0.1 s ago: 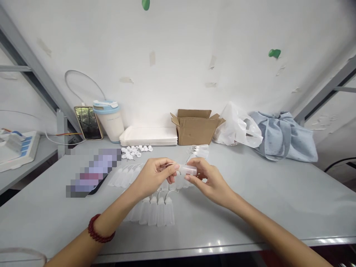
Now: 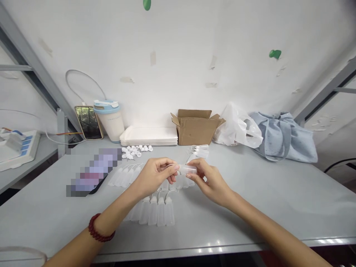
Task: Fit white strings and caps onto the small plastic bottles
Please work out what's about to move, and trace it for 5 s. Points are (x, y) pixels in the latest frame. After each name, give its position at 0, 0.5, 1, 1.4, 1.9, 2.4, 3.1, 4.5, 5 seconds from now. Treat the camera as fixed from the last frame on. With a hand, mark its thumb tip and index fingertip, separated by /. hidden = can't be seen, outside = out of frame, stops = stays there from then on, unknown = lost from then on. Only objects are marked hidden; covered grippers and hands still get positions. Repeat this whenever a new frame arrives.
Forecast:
small translucent plastic bottle: (189, 170) (187, 170) (189, 169) (188, 169) (190, 169) (188, 171) (205, 146) stops
small white bottle cap: (178, 169) (179, 169) (179, 167) (179, 169) (181, 169) (182, 171) (198, 145) stops
small capped plastic bottle: (191, 159) (191, 159) (191, 159) (191, 159) (191, 159) (191, 159) (191, 159) (193, 157) (201, 155)
left hand: (181, 166)/(179, 174) (182, 169)/(183, 174) (181, 166)/(183, 170) (182, 166)/(178, 182) (181, 172)/(183, 173) (183, 169)/(179, 185) (146, 149)/(147, 148) (148, 155)/(153, 156) (150, 156)/(153, 157)
right hand: (188, 174)/(188, 168) (191, 169)/(193, 173) (191, 171)/(188, 165) (194, 172)/(187, 166) (194, 169)/(188, 169) (194, 173)/(187, 169) (206, 148)/(206, 145) (196, 158)/(188, 157) (204, 151)/(201, 147)

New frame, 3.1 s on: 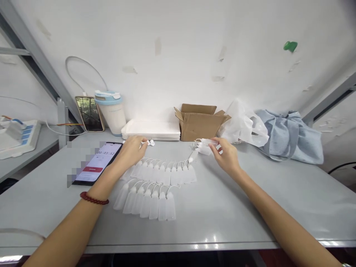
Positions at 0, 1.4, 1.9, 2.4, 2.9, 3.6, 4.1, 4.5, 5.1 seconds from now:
small capped plastic bottle: (194, 156) (197, 153) (204, 152) stops
small translucent plastic bottle: (192, 174) (192, 174) (192, 174) (192, 174) (192, 175) (193, 174) (196, 168) (193, 161) (191, 167)
small white bottle cap: hidden (152, 149) (151, 152) (152, 149) (158, 150) (168, 161) (171, 162) (179, 159) (184, 166)
left hand: (147, 143)/(149, 142) (150, 150)/(154, 151) (151, 151)/(155, 152) (154, 150)/(152, 150) (163, 151)/(158, 152) (173, 164)/(167, 166) (177, 166)/(171, 166) (180, 161)/(182, 161) (187, 166)/(187, 168)
right hand: (210, 145)/(209, 141) (199, 155)/(190, 153) (208, 147)/(204, 143) (208, 147)/(207, 143) (194, 170)/(190, 170) (194, 170)/(195, 171) (195, 169)/(192, 166) (195, 162)/(189, 157) (195, 169)/(186, 163)

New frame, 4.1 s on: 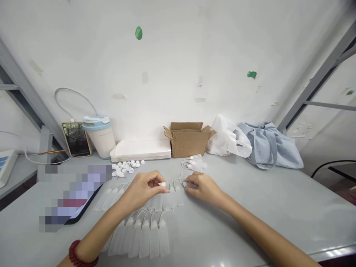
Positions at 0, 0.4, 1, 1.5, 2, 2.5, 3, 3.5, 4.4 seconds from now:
small translucent plastic bottle: (189, 186) (186, 180) (183, 188) (186, 190) (188, 190) (185, 191) (183, 185) (178, 189) (195, 166)
small white bottle cap: (162, 184) (169, 181) (175, 188) (177, 189) (176, 189) (175, 190) (173, 184) (171, 188) (188, 164)
left hand: (168, 188)/(162, 189) (170, 183)/(172, 183) (177, 188)/(179, 190) (176, 193)/(180, 193) (177, 191)/(177, 197) (174, 185)/(173, 197) (174, 184)/(174, 190) (174, 181)/(161, 202) (135, 157)/(136, 163)
right hand: (188, 188)/(185, 185) (186, 181)/(180, 176) (186, 190)/(176, 185) (183, 191)/(180, 185) (181, 193)/(181, 187) (177, 196)/(179, 182) (183, 189)/(178, 185) (181, 195)/(176, 185) (197, 170)/(190, 165)

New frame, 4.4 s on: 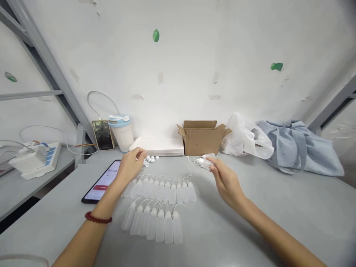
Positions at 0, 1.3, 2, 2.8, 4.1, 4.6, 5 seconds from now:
small translucent plastic bottle: (192, 193) (192, 193) (198, 179) (192, 181) (195, 189) (197, 183) (193, 184)
small white bottle cap: hidden (157, 160) (176, 176) (183, 178) (185, 186) (186, 183) (184, 182)
left hand: (150, 152)/(151, 158) (158, 161)/(157, 161) (178, 178)/(176, 178) (184, 179)/(184, 182) (190, 189)/(188, 197) (189, 186)/(189, 191) (188, 184)/(182, 199)
right hand: (210, 167)/(202, 163) (193, 190)/(196, 192) (198, 181)/(204, 184) (195, 177)/(198, 191) (194, 178)/(193, 183) (193, 182)/(191, 187) (193, 181)/(191, 189)

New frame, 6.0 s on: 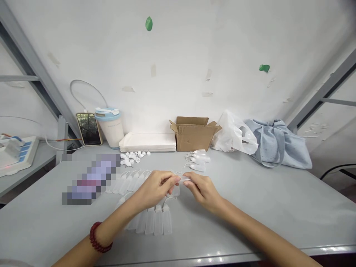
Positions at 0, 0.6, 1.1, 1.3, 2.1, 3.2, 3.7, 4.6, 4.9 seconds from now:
small translucent plastic bottle: (185, 180) (186, 179) (184, 177) (185, 177) (200, 163) hidden hidden hidden hidden
small translucent plastic bottle: (176, 187) (176, 187) (176, 187) (176, 187) (176, 187) (183, 179) (185, 188) (179, 184) (180, 186)
small white bottle cap: hidden hidden hidden hidden hidden (162, 162) (174, 169) (174, 175) (175, 175)
left hand: (181, 177)/(171, 193) (181, 178)/(177, 188) (180, 174)/(176, 192) (181, 176)/(175, 193) (137, 162)/(140, 161) (166, 161)/(166, 159) (175, 169)/(176, 168) (175, 171)/(174, 172) (176, 172)/(177, 168)
right hand: (186, 181)/(181, 183) (187, 173)/(192, 187) (188, 180)/(182, 176) (187, 176)/(182, 185) (197, 163)/(193, 160) (184, 178)/(179, 178) (177, 192)/(176, 190) (182, 184)/(185, 184) (181, 184)/(185, 184)

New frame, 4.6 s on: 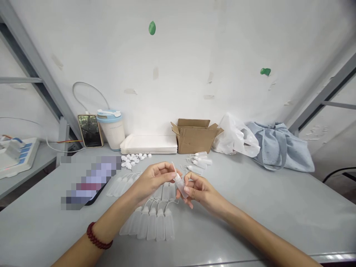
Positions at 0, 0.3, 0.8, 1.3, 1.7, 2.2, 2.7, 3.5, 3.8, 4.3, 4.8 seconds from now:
small translucent plastic bottle: (182, 188) (183, 190) (180, 183) (181, 186) (183, 191) (182, 180) (184, 188) (185, 184) (184, 185) (187, 177) (187, 179)
left hand: (178, 174)/(176, 175) (179, 176)/(179, 171) (181, 174)/(178, 167) (182, 176)/(179, 159) (182, 182)/(178, 169) (181, 175)/(178, 175) (182, 177)/(179, 185) (181, 174)/(176, 184) (180, 174)/(173, 185) (179, 175)/(174, 187) (183, 180)/(181, 188)
right hand: (185, 188)/(188, 187) (184, 188)/(187, 188) (180, 188)/(186, 189) (183, 188)/(189, 188) (185, 195)/(185, 189) (182, 187)/(190, 184) (184, 192)/(193, 187) (183, 188)/(184, 179) (183, 188)/(183, 178) (188, 180)/(186, 175) (190, 176)/(194, 187)

